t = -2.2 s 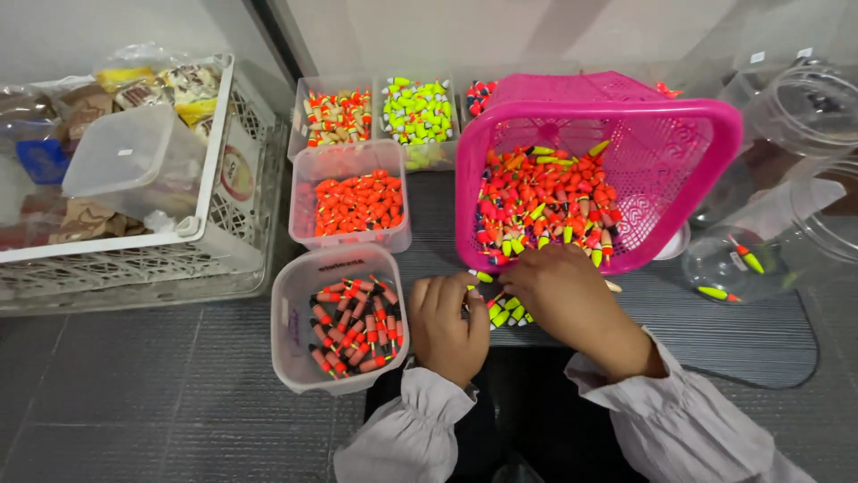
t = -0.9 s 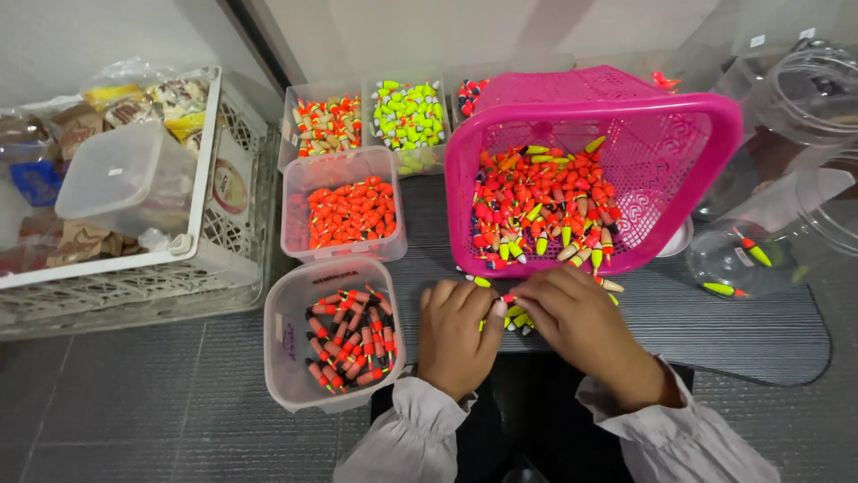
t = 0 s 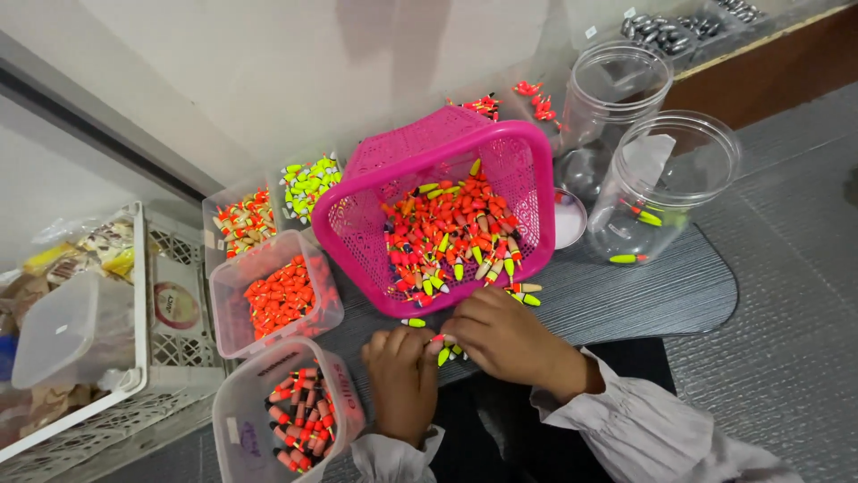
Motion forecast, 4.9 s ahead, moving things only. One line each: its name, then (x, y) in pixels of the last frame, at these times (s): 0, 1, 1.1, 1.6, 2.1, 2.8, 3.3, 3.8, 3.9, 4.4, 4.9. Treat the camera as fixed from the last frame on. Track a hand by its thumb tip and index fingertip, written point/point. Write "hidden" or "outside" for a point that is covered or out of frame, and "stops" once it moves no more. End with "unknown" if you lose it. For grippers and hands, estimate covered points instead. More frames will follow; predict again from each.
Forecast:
long yellow fishing float with orange tip: hidden hidden hidden hidden hidden (446, 346) (445, 341) (445, 341) (483, 332) (562, 292) (654, 247)
left hand: (436, 341)/(438, 344) (396, 350)/(408, 339) (396, 348)/(406, 337) (396, 349)/(405, 345) (401, 348)/(407, 344) (449, 353)/(440, 351) (441, 347)/(438, 355) (436, 350)/(437, 351) (432, 353)/(439, 349) (436, 348)/(436, 347) (438, 348)/(435, 347)
right hand: (446, 340)/(447, 332) (541, 44)/(542, 28) (546, 109)/(544, 115) (440, 258)/(432, 245) (423, 271)/(428, 258) (451, 343)/(460, 340) (454, 339)/(461, 341) (458, 341)/(462, 339) (498, 342)/(502, 330) (558, 268)/(570, 261) (463, 253)/(477, 243)

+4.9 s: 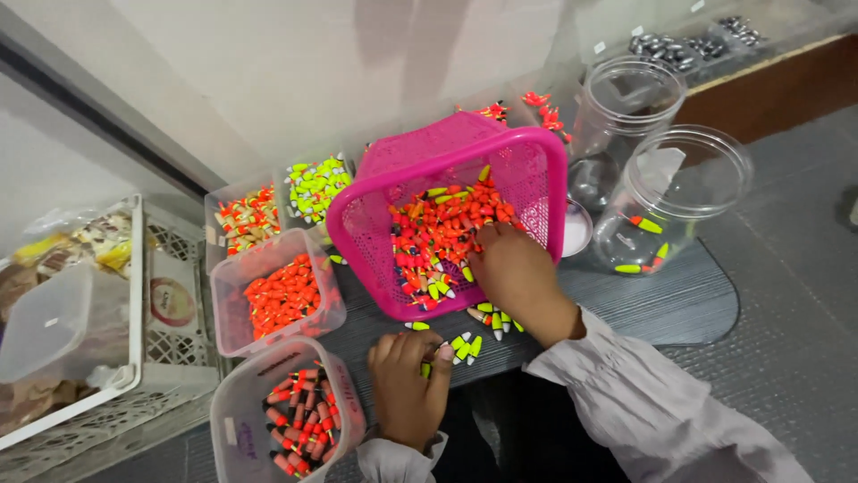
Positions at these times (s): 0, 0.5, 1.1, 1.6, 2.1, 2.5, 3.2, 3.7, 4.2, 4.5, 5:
long yellow fishing float with orange tip: hidden (453, 341) (455, 356) (460, 354) (459, 353) (460, 351) (646, 263) stops
tan fishing float with orange tip: hidden hidden hidden hidden hidden hidden hidden (469, 279) (451, 356) (452, 354) (457, 354)
left hand: (448, 349)/(443, 348) (438, 359)/(441, 357) (462, 358)/(453, 355) (455, 356)/(451, 360) (460, 359)/(456, 357) (463, 357)/(453, 356) (413, 365)/(436, 348) (411, 371)/(430, 348) (455, 360)/(451, 353) (459, 360)/(450, 348) (450, 363)/(449, 354)
right hand: (472, 255)/(486, 246) (469, 352)/(462, 342) (474, 354)/(459, 344) (474, 354)/(459, 345) (474, 351)/(459, 341) (477, 350)/(463, 339) (556, 289)/(555, 271) (481, 290)/(481, 277) (470, 355)/(455, 343) (472, 350)/(458, 345) (475, 347)/(460, 336)

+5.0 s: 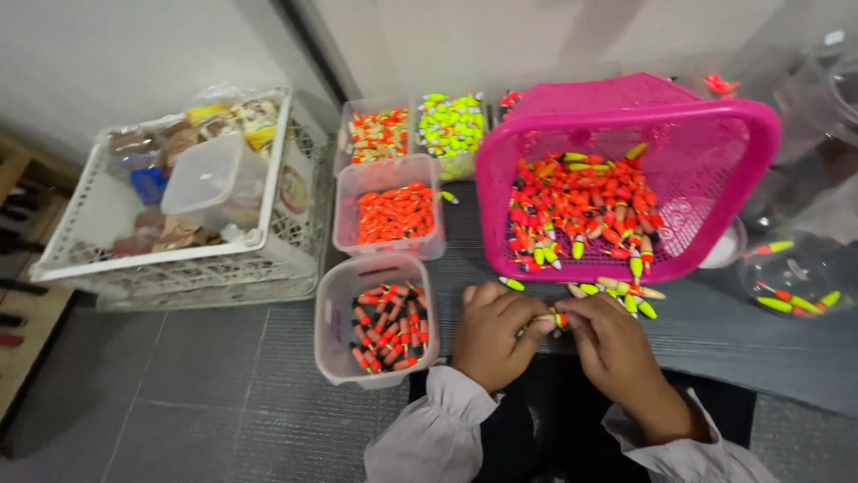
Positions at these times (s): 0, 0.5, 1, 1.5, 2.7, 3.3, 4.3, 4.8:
tan fishing float with orange tip: hidden hidden hidden hidden (560, 273) (557, 305) (551, 315) (339, 122)
left hand: (552, 323)/(546, 316) (557, 331)/(544, 321) (523, 341)/(531, 339) (385, 126)/(368, 102) (514, 290)/(511, 270) (542, 308)/(545, 300) (521, 313)/(521, 306) (510, 306)/(508, 296)
right hand: (570, 320)/(558, 305) (573, 311)/(567, 290) (573, 305)/(575, 282) (574, 314)/(574, 290) (574, 287)/(577, 278) (570, 312)/(570, 308) (588, 323)/(588, 318) (392, 135)/(391, 91)

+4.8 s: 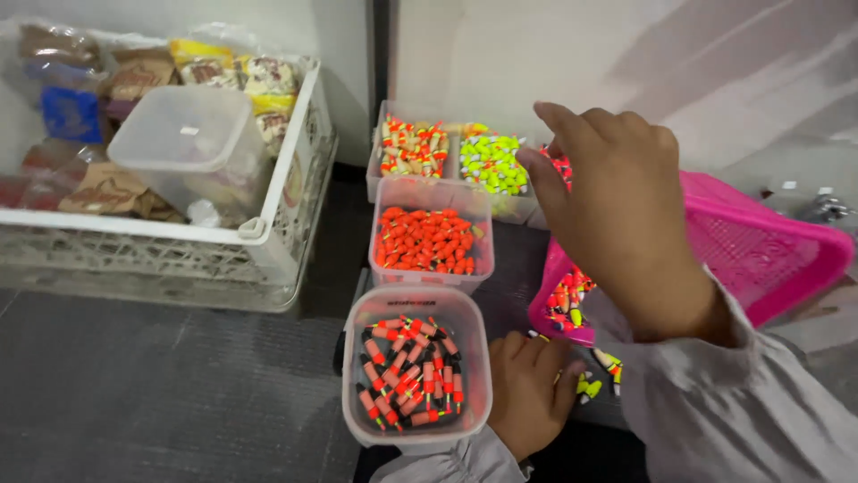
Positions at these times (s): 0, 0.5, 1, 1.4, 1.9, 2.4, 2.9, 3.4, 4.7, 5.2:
pink, orange and black fishing float: hidden hidden hidden hidden hidden hidden hidden hidden (594, 353) (590, 376)
left hand: (580, 368)/(567, 355) (576, 369)/(569, 354) (602, 392)/(581, 365) (592, 383)/(585, 380) (593, 376)/(577, 381) (595, 378)/(579, 379) (590, 379)/(583, 361) (576, 375)/(562, 363) (576, 370)/(571, 361) (588, 371)/(571, 373)
right hand: (532, 162)/(547, 116) (697, 384)/(691, 361) (601, 381)/(601, 363) (612, 385)/(612, 370) (619, 381)/(620, 367) (624, 385)/(626, 370) (625, 367)/(625, 347) (579, 193)/(571, 165) (618, 357)/(616, 353) (618, 383)/(615, 374)

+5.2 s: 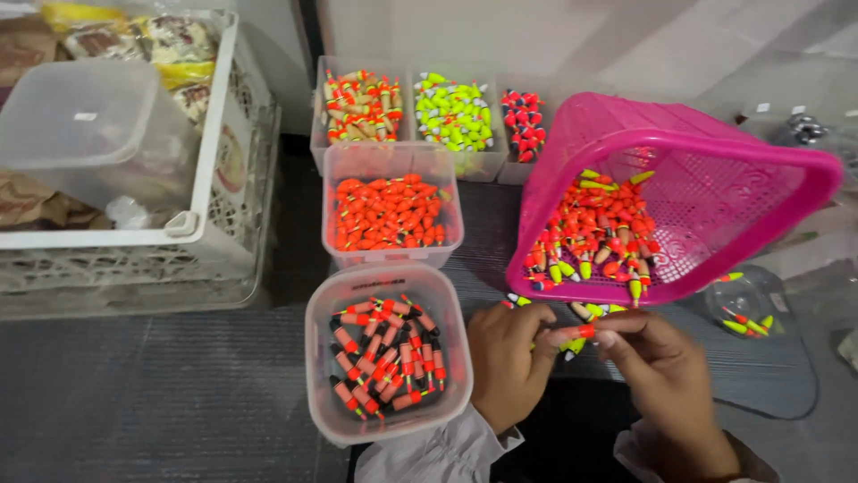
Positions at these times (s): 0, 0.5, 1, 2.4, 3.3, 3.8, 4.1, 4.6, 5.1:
pink, orange and black fishing float: hidden hidden hidden hidden hidden hidden hidden (617, 266) (561, 328)
left hand: (569, 332)/(552, 334) (572, 334)/(557, 325) (555, 323)/(552, 302) (552, 338)/(545, 352) (554, 333)/(545, 349) (575, 340)/(563, 319) (569, 332)/(565, 323) (564, 330)/(557, 311) (567, 328)/(562, 331)
right hand: (600, 335)/(597, 326) (597, 340)/(589, 332) (613, 239)/(612, 228) (585, 333)/(574, 325) (584, 334)/(576, 316) (585, 346)/(579, 322) (587, 305)/(587, 289) (621, 257)/(628, 264) (570, 333)/(571, 324)

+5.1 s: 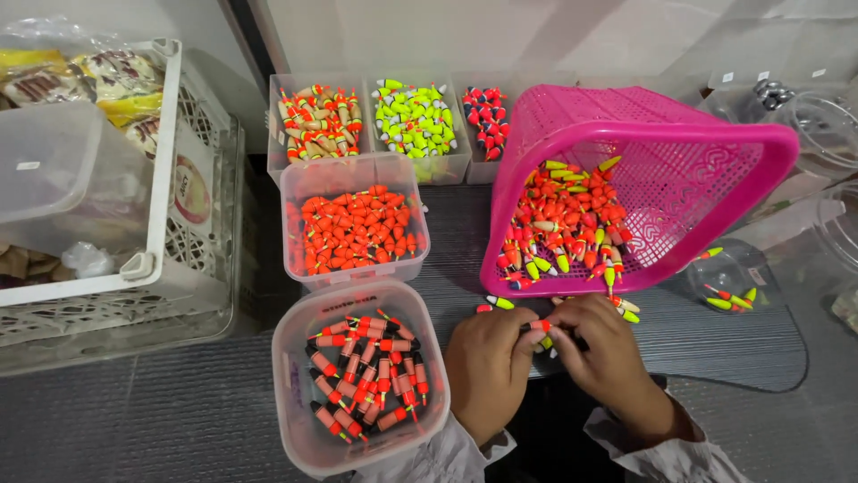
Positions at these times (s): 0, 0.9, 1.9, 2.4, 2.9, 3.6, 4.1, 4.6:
tan fishing float with orange tip: hidden hidden hidden (544, 228) (528, 319) (543, 333) (543, 329) (354, 92)
left hand: (539, 328)/(537, 330) (527, 317)/(524, 312) (523, 320)/(524, 312) (523, 319)/(515, 299) (527, 335)/(525, 326) (539, 334)/(527, 346) (543, 335)/(534, 340) (530, 329)/(508, 341)
right hand: (549, 328)/(550, 319) (552, 326)/(549, 319) (502, 345)/(497, 321) (550, 244)/(558, 233) (556, 337)/(532, 315) (562, 327)/(555, 308) (566, 323)/(557, 303) (402, 96)/(383, 70)

